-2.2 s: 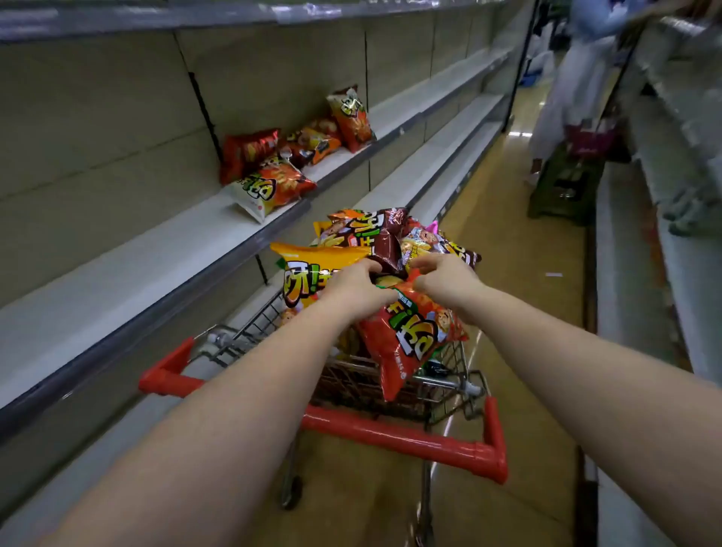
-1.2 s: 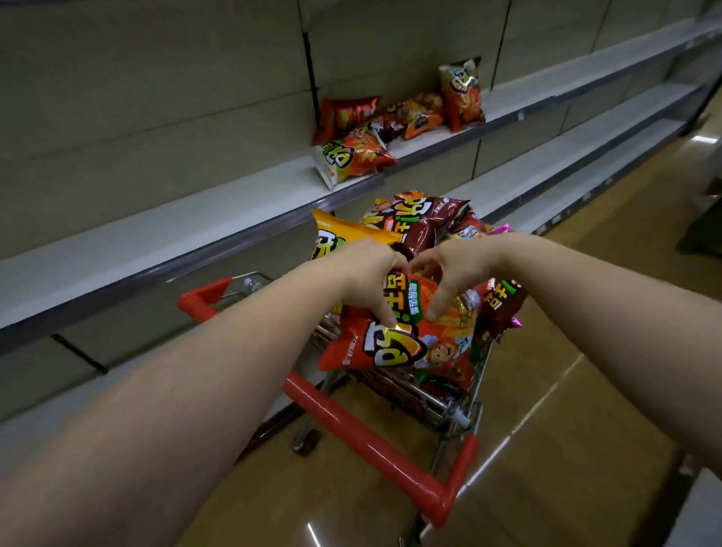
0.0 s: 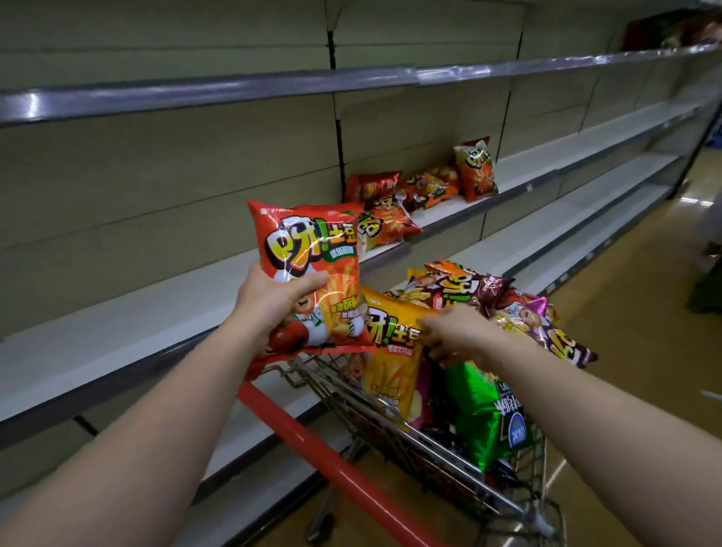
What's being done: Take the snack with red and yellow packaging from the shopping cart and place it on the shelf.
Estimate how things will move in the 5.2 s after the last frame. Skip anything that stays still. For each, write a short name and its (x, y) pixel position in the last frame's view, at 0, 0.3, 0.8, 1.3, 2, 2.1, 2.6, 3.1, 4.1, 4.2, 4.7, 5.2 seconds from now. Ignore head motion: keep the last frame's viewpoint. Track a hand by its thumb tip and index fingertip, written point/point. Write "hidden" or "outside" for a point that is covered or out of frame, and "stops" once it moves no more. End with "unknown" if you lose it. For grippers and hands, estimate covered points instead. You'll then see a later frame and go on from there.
red snack bag: (310, 280) (306, 303) (306, 326) (305, 266) (547, 246) (603, 250) (712, 248) (708, 184) (694, 110) (682, 108) (653, 81) (665, 73)
yellow snack bag: (391, 347) (385, 348) (375, 354) (373, 304) outside outside outside outside outside outside (711, 68) (714, 62)
left hand: (337, 276)/(304, 266) (329, 297)/(293, 282) (319, 327)/(304, 307) (318, 267)/(295, 242) (574, 254)/(518, 206) (642, 257)/(572, 206) outside/(665, 214) outside/(679, 165) (709, 106)/(678, 100) (699, 103)/(666, 99) (665, 78)/(640, 74) (677, 69)/(654, 67)
right hand: (414, 319)/(422, 332) (392, 344)/(414, 358) (366, 353)/(397, 342) (371, 299)/(407, 285) (685, 263)/outside outside outside outside outside outside (699, 75)/(708, 72) (704, 65)/(712, 62)

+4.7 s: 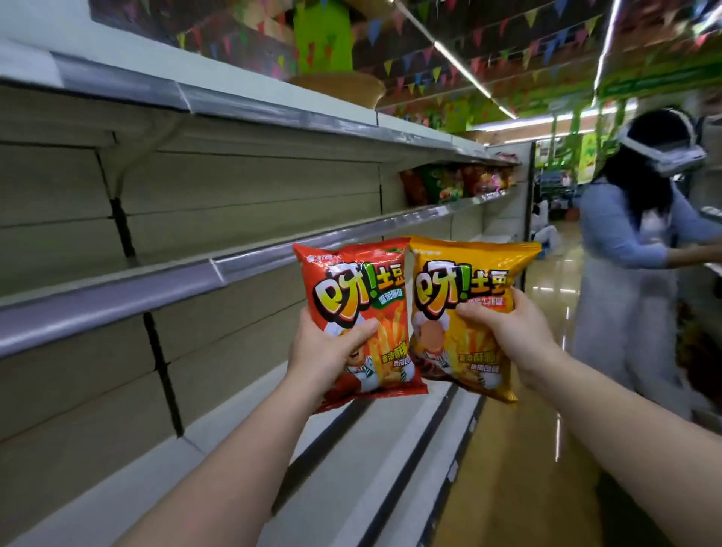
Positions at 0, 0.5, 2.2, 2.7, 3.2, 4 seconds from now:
red snack bag: (361, 319) (421, 260) (434, 191) (436, 190) (437, 190) (427, 184)
yellow snack bag: (466, 314) (481, 256) (432, 189) (412, 186) (414, 186) hidden
left hand: (380, 317)/(334, 298) (435, 256)/(402, 249) (442, 179)/(428, 190) unknown
right hand: (455, 305)/(474, 288) (475, 246)/(486, 238) (430, 178)/(430, 182) (407, 178)/(406, 180) (415, 176)/(412, 180) (425, 181)/(418, 178)

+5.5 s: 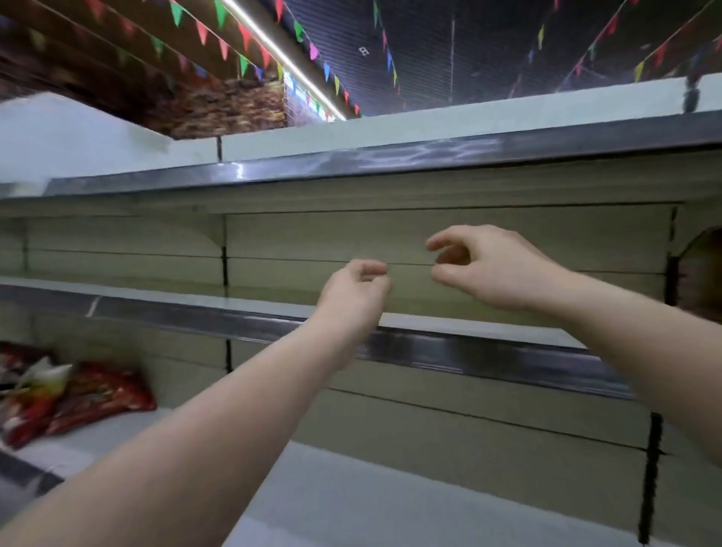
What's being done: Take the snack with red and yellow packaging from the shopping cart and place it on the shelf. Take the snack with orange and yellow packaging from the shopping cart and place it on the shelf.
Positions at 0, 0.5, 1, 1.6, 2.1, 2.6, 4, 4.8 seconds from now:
left hand: (384, 277)/(389, 265) outside outside outside outside outside outside outside
right hand: (424, 264)/(414, 241) outside outside outside outside outside outside outside

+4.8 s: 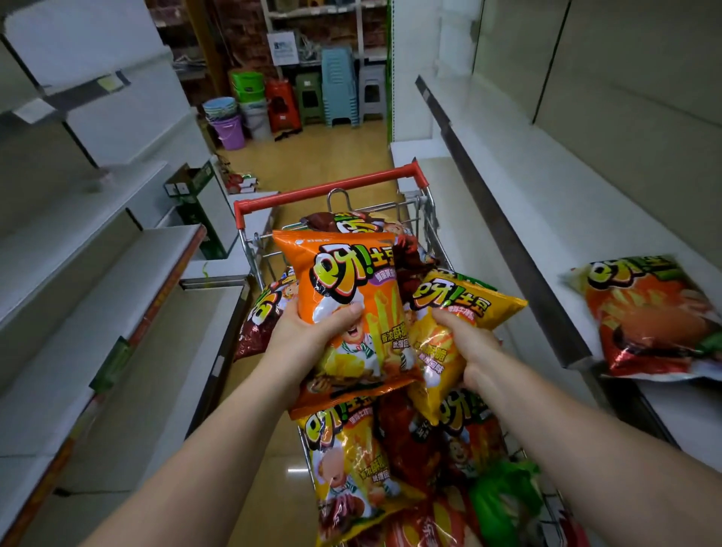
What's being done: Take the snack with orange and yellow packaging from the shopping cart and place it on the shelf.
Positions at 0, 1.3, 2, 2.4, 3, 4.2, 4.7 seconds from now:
orange snack bag: (350, 319) (468, 74) hidden hidden hidden hidden hidden
yellow snack bag: (451, 336) outside hidden hidden hidden hidden hidden
left hand: (365, 313)/(337, 292) outside unknown
right hand: (419, 307)/(447, 326) outside unknown

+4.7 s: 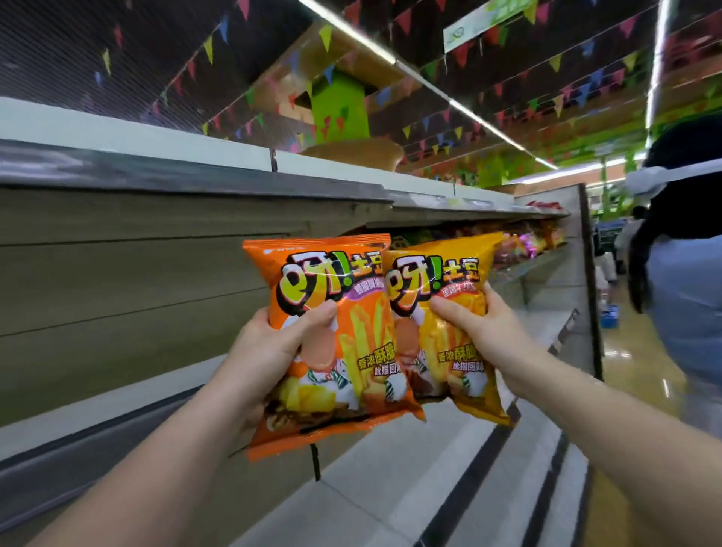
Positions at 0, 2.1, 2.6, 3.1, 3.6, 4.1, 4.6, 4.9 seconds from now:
orange snack bag: (333, 341) hidden (323, 307) (338, 292) (280, 286) (273, 283) stops
yellow snack bag: (448, 329) (384, 275) (380, 273) stops
right hand: (428, 298)/(446, 283) (387, 259)/(385, 272) (384, 251)/(379, 258) (344, 270)/(331, 270) (285, 284)/(284, 280) (297, 283)/(293, 294) (284, 293)/(290, 289) (288, 288)/(287, 282)

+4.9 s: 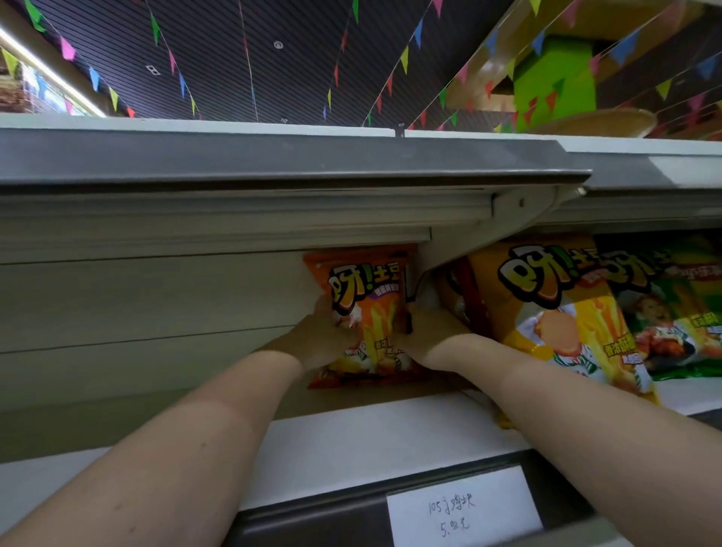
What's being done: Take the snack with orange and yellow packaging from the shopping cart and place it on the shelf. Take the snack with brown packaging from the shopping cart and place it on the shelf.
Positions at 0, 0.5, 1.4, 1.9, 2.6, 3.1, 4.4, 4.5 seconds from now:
orange snack bag: (363, 318) (377, 303) hidden hidden hidden hidden hidden hidden
left hand: (365, 332)/(337, 292) (308, 342)/(302, 320) unknown
right hand: (384, 329)/(393, 317) (318, 367)/(313, 335) unknown

